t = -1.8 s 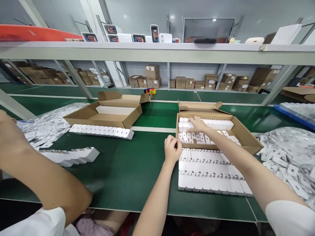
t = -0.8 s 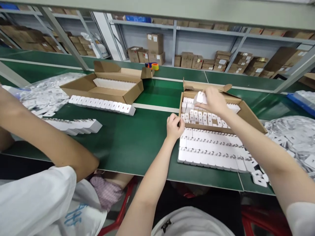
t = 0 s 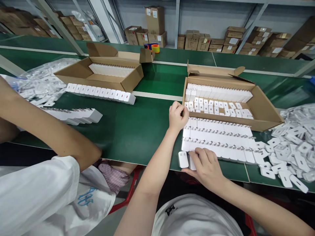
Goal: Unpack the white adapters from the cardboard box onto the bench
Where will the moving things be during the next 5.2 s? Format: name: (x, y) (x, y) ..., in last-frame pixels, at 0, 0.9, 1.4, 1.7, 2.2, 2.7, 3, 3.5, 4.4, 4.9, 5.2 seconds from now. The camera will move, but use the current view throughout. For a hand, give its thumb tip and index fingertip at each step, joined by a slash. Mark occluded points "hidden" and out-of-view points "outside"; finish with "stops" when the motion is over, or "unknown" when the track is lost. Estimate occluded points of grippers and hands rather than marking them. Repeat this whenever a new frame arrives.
bunch of white adapters: (193, 94) (192, 93) (193, 93) (214, 91) (216, 170) (213, 164) stops
bunch of white adapters: hidden hidden hidden hidden hidden (200, 87) (200, 87) (193, 87) (249, 172) (232, 166) (233, 167)
right hand: (183, 168)/(191, 153) (186, 101)/(189, 90) (186, 97)/(189, 90) (205, 104)/(216, 85) (217, 171)/(212, 165) (211, 175)/(215, 144) (203, 99)/(204, 85) (186, 93)/(189, 87) (239, 178)/(250, 164) (220, 172)/(229, 158) (233, 176)/(249, 143)

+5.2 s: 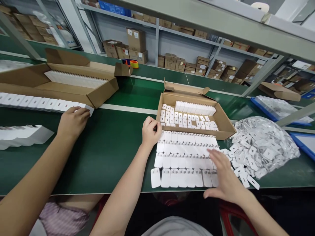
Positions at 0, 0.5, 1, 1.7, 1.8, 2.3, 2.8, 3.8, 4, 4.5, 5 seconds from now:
bunch of white adapters: (181, 106) (181, 106) (182, 106) (221, 116) (233, 128) (224, 139) (220, 140) stops
bunch of loose white cover plates: (241, 165) (241, 165) (241, 165) (241, 165) (241, 165) (241, 165) (241, 165) (240, 162) (239, 162) (242, 166) (241, 156)
right hand: (203, 188)/(211, 153) (179, 112)/(180, 99) (175, 109)/(178, 103) (214, 126)/(225, 110) (225, 138)/(235, 123) (218, 145)/(223, 136) (215, 147)/(215, 135) (225, 165)/(224, 165) (225, 163)/(223, 165) (228, 180)/(237, 163) (232, 167)/(234, 157)

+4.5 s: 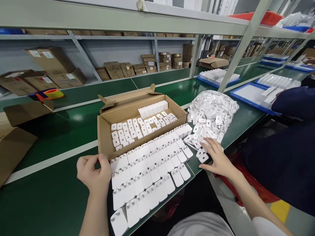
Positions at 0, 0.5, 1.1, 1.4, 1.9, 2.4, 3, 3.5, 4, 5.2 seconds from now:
bunch of white adapters: (145, 112) (145, 112) (145, 112) (145, 112) (145, 112) (145, 112) (145, 112) (144, 114) (145, 112) (170, 135)
bunch of loose white cover plates: (202, 146) (200, 137) (206, 140) (202, 140) (197, 137) (195, 137) (196, 140) (192, 140) stops
left hand: (102, 156)/(106, 158) (103, 156)/(106, 158) (103, 155)/(106, 158) (103, 156)/(106, 159) (102, 156)/(106, 159) (102, 156)/(106, 158) (101, 156)/(105, 161) (98, 159)/(103, 166) (97, 159)/(103, 165) (100, 156)/(103, 164)
right hand: (200, 163)/(200, 144) (199, 148)/(197, 139) (219, 151)/(220, 144) (212, 150)/(209, 146) (200, 149)/(196, 137) (204, 138)/(197, 130) (202, 149)/(198, 139) (147, 121)/(143, 110) (141, 117)/(141, 110) (170, 148)/(165, 127)

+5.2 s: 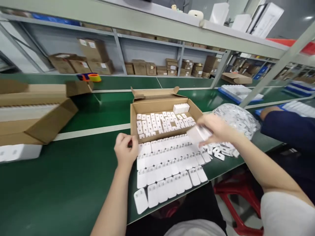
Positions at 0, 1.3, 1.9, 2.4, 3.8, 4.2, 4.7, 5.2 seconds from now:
bunch of white adapters: (199, 134) (210, 168) (211, 166) (210, 163) (211, 170) stops
bunch of white adapters: (180, 108) (180, 108) (180, 108) (180, 108) (177, 108) (177, 109) (176, 107) (201, 140)
left hand: (134, 137)/(134, 144) (134, 135)/(134, 138) (135, 135)/(135, 138) (134, 136)/(135, 137) (133, 137)/(135, 145) stops
right hand: (197, 145)/(194, 126) (205, 186)/(209, 161) (207, 181)/(215, 160) (216, 179)/(219, 158) (174, 112)/(175, 106) (173, 111)/(175, 106) (172, 116)/(176, 103) (195, 150)/(199, 132)

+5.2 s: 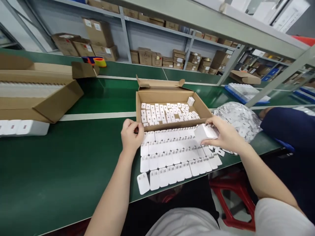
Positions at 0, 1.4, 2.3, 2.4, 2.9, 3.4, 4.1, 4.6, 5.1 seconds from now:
open cardboard box: (170, 109) (170, 109) (170, 109) (170, 109) (170, 109) (170, 109) (169, 106) (164, 98) (163, 96)
bunch of white adapters: (206, 134) (178, 139) stops
single white adapter: (191, 101) (191, 101) (191, 105) (196, 121) (197, 135) (195, 137) stops
batch of white slotted plates: (167, 113) (167, 113) (167, 113) (167, 113) (167, 113) (167, 113) (167, 113) (159, 104) (156, 103)
left hand: (140, 125)/(140, 132) (140, 125)/(140, 132) (139, 124)/(140, 132) (139, 124)/(140, 132) (139, 125)/(140, 133) (140, 125)/(140, 126) (135, 124)/(137, 126) unknown
right hand: (199, 143)/(205, 127) (195, 97)/(197, 95) (191, 105)/(193, 101) (197, 120)/(197, 114) (195, 138)/(195, 129) (200, 120)/(197, 117) (198, 105)/(200, 107) (195, 103)/(195, 103) (194, 102)/(195, 100)

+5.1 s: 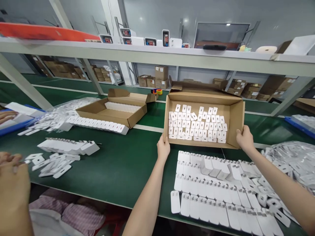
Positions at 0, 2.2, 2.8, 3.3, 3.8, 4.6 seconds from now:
open cardboard box: (203, 120) (198, 121) (216, 119) (241, 109) (248, 116) (234, 115)
batch of white slotted plates: (197, 126) hidden (223, 135) (246, 125) (259, 135) (242, 138)
left hand: (166, 136)/(166, 131) (166, 137)/(166, 132) (191, 133)/(185, 131) (207, 102)/(203, 105) (214, 97)/(209, 100) (204, 99)/(198, 102)

